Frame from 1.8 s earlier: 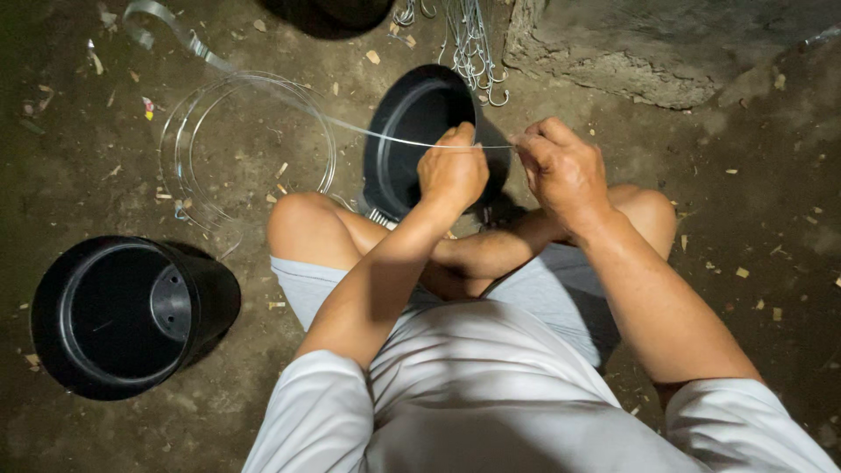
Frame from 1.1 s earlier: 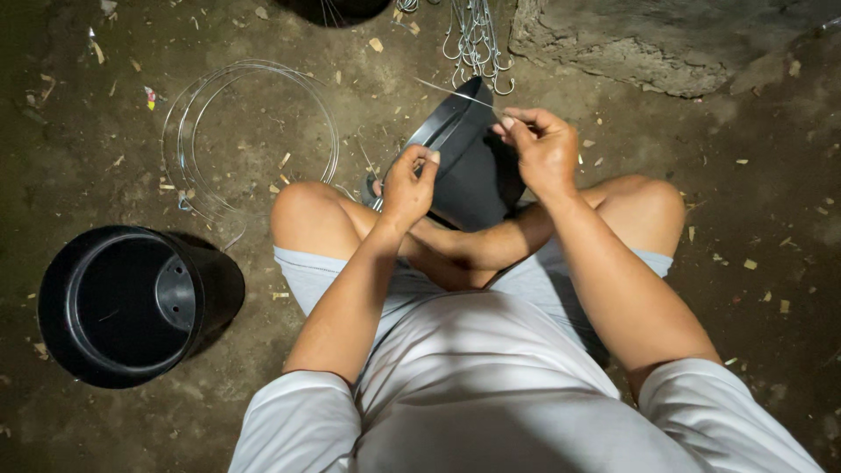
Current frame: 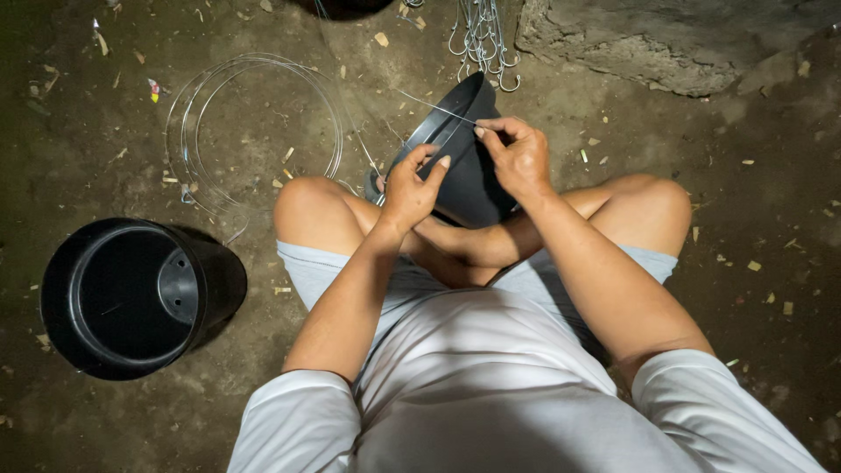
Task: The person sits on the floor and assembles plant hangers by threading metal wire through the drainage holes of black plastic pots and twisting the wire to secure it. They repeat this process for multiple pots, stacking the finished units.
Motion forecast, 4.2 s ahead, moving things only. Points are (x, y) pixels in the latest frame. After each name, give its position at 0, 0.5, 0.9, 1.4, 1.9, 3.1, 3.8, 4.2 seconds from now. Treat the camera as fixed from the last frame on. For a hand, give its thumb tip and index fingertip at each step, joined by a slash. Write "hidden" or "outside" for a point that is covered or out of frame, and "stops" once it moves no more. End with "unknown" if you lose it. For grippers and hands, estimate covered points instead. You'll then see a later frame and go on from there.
black plastic plant pot: (463, 155) (467, 160) (469, 159) (460, 161) (441, 166) (441, 164) (450, 156) (453, 154)
metal wire hanger with hook: (436, 108) (430, 106) (429, 104) (420, 111) (401, 115) (409, 116) (425, 108) (447, 104)
left hand: (447, 160)/(441, 154) (464, 122)/(454, 119) (459, 121)/(455, 120) (459, 140)/(459, 138) (461, 174)/(461, 170) (480, 191)/(467, 185) (485, 190)/(470, 176) (483, 177)/(486, 166)
right hand: (483, 130)/(483, 126) (480, 132)/(482, 132) (483, 132)/(485, 129) (471, 151)/(471, 123) (478, 183)/(479, 163) (491, 197)/(490, 175) (481, 184)/(482, 180) (493, 181)/(494, 176)

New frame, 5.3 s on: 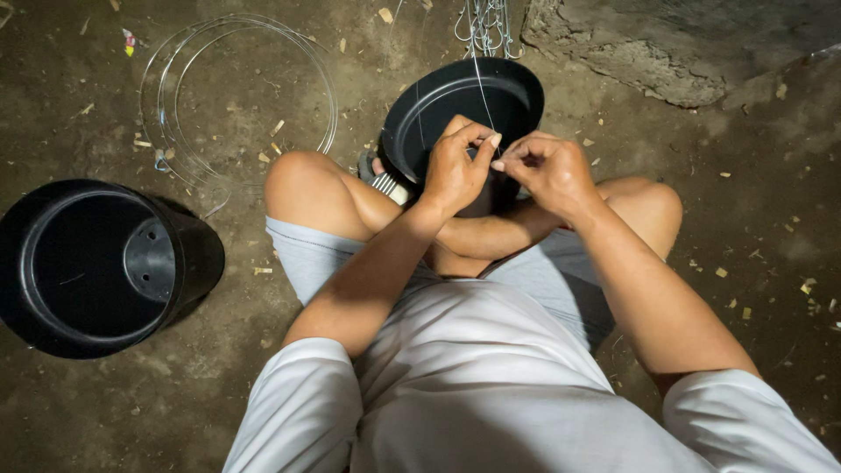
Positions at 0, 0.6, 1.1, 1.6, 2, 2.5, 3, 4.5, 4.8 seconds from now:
black plastic plant pot: (463, 125) (463, 122) (464, 125) (462, 127) (463, 121) (474, 119) (481, 118) (520, 141) (518, 128)
metal wire hanger with hook: (478, 79) (476, 76) (475, 77) (467, 69) (457, 56) outside (543, 23) (618, 62) (629, 65)
left hand: (497, 138)/(494, 136) (497, 139)/(494, 135) (496, 139)/(491, 136) (492, 140)/(487, 137) (489, 135)/(485, 135) (484, 1)/outside (542, 53)/(549, 30) (631, 100)/(624, 72) (635, 101)/(630, 71)
right hand: (502, 164)/(508, 160) (493, 148)/(506, 148) (501, 165)/(499, 162) (493, 169)/(501, 160) (519, 162)/(520, 140) (508, 191)/(506, 187) (537, 182)/(527, 169) (529, 166)/(540, 163) (489, 140)/(501, 132)

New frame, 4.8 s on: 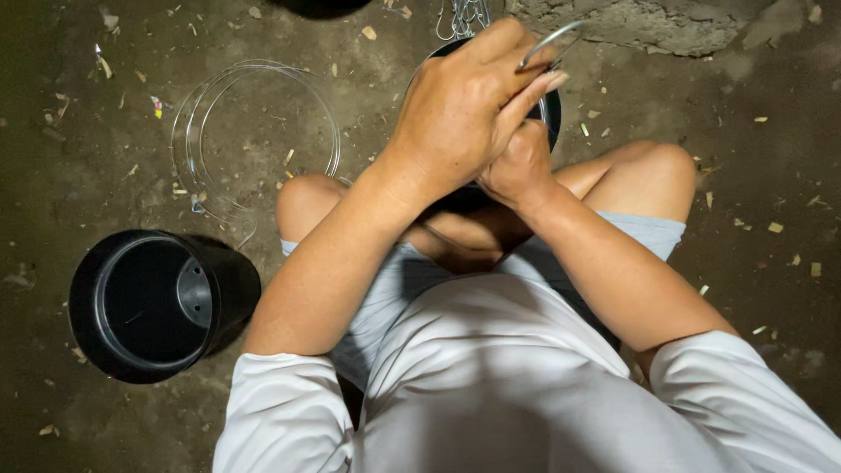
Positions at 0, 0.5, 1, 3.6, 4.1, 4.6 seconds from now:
black plastic plant pot: (489, 125) (482, 121) (478, 124) (28, 343) hidden hidden
metal wire hanger with hook: (541, 50) (526, 62) (528, 55) hidden hidden hidden
left hand: (556, 85)/(547, 56) (545, 91)/(535, 73) (544, 77)/(526, 60) unknown
right hand: (461, 143)/(473, 132) (443, 165)/(453, 132) (457, 188)/(459, 176) (139, 352)/(152, 329) (242, 355)/(230, 343) (383, 194)/(377, 188)

